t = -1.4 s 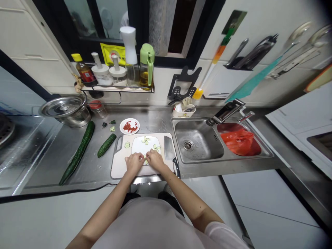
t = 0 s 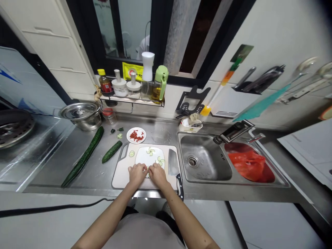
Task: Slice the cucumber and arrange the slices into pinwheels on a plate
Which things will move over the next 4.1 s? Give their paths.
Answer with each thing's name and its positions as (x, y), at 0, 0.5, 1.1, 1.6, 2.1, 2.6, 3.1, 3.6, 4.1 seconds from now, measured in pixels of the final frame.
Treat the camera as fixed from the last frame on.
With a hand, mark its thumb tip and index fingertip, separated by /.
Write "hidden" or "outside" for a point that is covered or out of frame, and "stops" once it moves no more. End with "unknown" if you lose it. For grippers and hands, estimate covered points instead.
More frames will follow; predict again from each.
thin cucumber slice: (132, 154) (132, 154) (132, 154) (131, 154) (134, 154) (142, 156) stops
left hand: (146, 169)/(146, 170) (146, 169)/(146, 170) (131, 157)/(130, 155) (131, 155)/(129, 155) (134, 152)/(133, 152) (142, 155)/(139, 150) (142, 153)/(141, 152) (144, 154)/(143, 158) (143, 155)/(142, 156)
right hand: (150, 169)/(150, 171) (151, 169)/(150, 171) (159, 167)/(156, 168) (163, 167)/(160, 168) (159, 164)/(157, 163) (148, 154)/(145, 153) (148, 154)/(145, 154) (147, 156)/(144, 155) (146, 156)/(144, 158)

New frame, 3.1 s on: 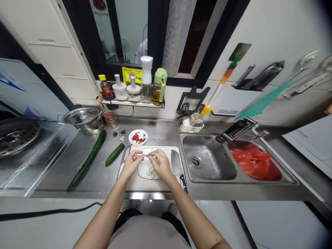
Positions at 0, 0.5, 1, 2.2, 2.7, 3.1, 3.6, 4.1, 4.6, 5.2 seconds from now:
thin cucumber slice: (146, 156) (147, 156) (147, 156) (142, 159) (142, 159) (143, 159) (143, 160) (142, 159) (143, 161) (143, 164)
left hand: (145, 155)/(143, 154) (146, 156)/(146, 160) (146, 157)/(145, 158) (142, 160)/(140, 161) (142, 160)/(140, 159) (142, 160)/(140, 159) (142, 160)/(141, 159) (142, 160)/(141, 159) (141, 160)/(141, 158) (133, 157)/(132, 152)
right hand: (150, 156)/(148, 156) (150, 158)/(147, 156) (148, 158)/(146, 160) (144, 161)/(144, 161) (144, 161)/(144, 161) (144, 161)/(144, 161) (145, 162)/(144, 161) (145, 162)/(144, 162) (150, 163)/(149, 163) (160, 167)/(157, 168)

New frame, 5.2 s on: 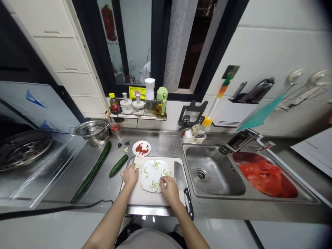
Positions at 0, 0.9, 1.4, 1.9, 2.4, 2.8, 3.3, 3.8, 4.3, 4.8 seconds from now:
thin cucumber slice: (137, 166) (140, 164) (150, 171) (156, 166) (154, 167) (152, 168) (151, 164) (151, 165) (147, 162) (145, 169)
left hand: (136, 168)/(135, 164) (141, 163)/(139, 162) (151, 170)/(149, 165) (149, 167)/(149, 170) (151, 167)/(154, 173) (151, 168)/(149, 167) (150, 168)/(148, 163) (151, 168)/(148, 162) (148, 164)/(146, 158) (143, 170)/(142, 168)
right hand: (163, 179)/(160, 180) (158, 174)/(155, 173) (153, 168)/(151, 169) (159, 165)/(157, 166) (157, 168)/(155, 168) (156, 170)/(153, 170) (153, 171)/(151, 169) (153, 169)/(152, 171) (148, 164)/(149, 166) (147, 170)/(147, 170)

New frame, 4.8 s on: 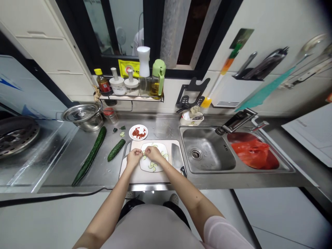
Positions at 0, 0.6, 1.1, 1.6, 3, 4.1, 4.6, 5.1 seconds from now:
left hand: (142, 153)/(141, 152) (141, 155)/(142, 153) (143, 154)/(142, 153) (143, 154)/(142, 153) (143, 154)/(143, 154) (137, 157)/(136, 153) (139, 158)/(138, 154) (136, 157)/(136, 154)
right hand: (146, 153)/(145, 153) (146, 153)/(145, 153) (146, 153)/(145, 153) (146, 152)/(146, 153) (168, 153)/(164, 152) (161, 155)/(158, 154) (151, 133)/(149, 134) (142, 132)/(141, 133)

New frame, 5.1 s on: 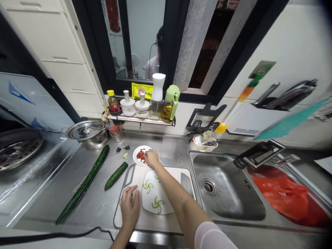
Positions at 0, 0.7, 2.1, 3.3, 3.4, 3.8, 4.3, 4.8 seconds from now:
small red chili piece: hidden (145, 156) (156, 170) (158, 176) stops
left hand: (137, 192)/(137, 186) (134, 191)/(134, 187) (153, 171)/(153, 173) (156, 175)/(155, 174) stops
right hand: (146, 155)/(145, 156) (145, 155)/(144, 157) (158, 172)/(156, 172) (160, 175)/(160, 177) stops

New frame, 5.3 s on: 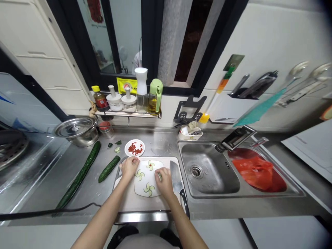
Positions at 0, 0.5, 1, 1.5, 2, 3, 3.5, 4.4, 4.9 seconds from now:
small red chili piece: hidden hidden (129, 148) (135, 150) (150, 160) (156, 161) (152, 165) (159, 174) (160, 173)
left hand: (137, 160)/(137, 160) (128, 149)/(130, 148) (128, 148)/(128, 149) (137, 146)/(136, 146) (150, 157)/(149, 154) (156, 162)/(155, 161) (153, 167)/(152, 164) (159, 173)/(158, 173) (160, 173)/(158, 173)
right hand: (157, 173)/(155, 173) (161, 183)/(157, 183) (162, 183)/(159, 183) (160, 180)/(157, 181) (155, 161)/(154, 162) (158, 162)/(157, 165) (165, 169)/(164, 171) (162, 175)/(161, 177) (162, 175)/(161, 176)

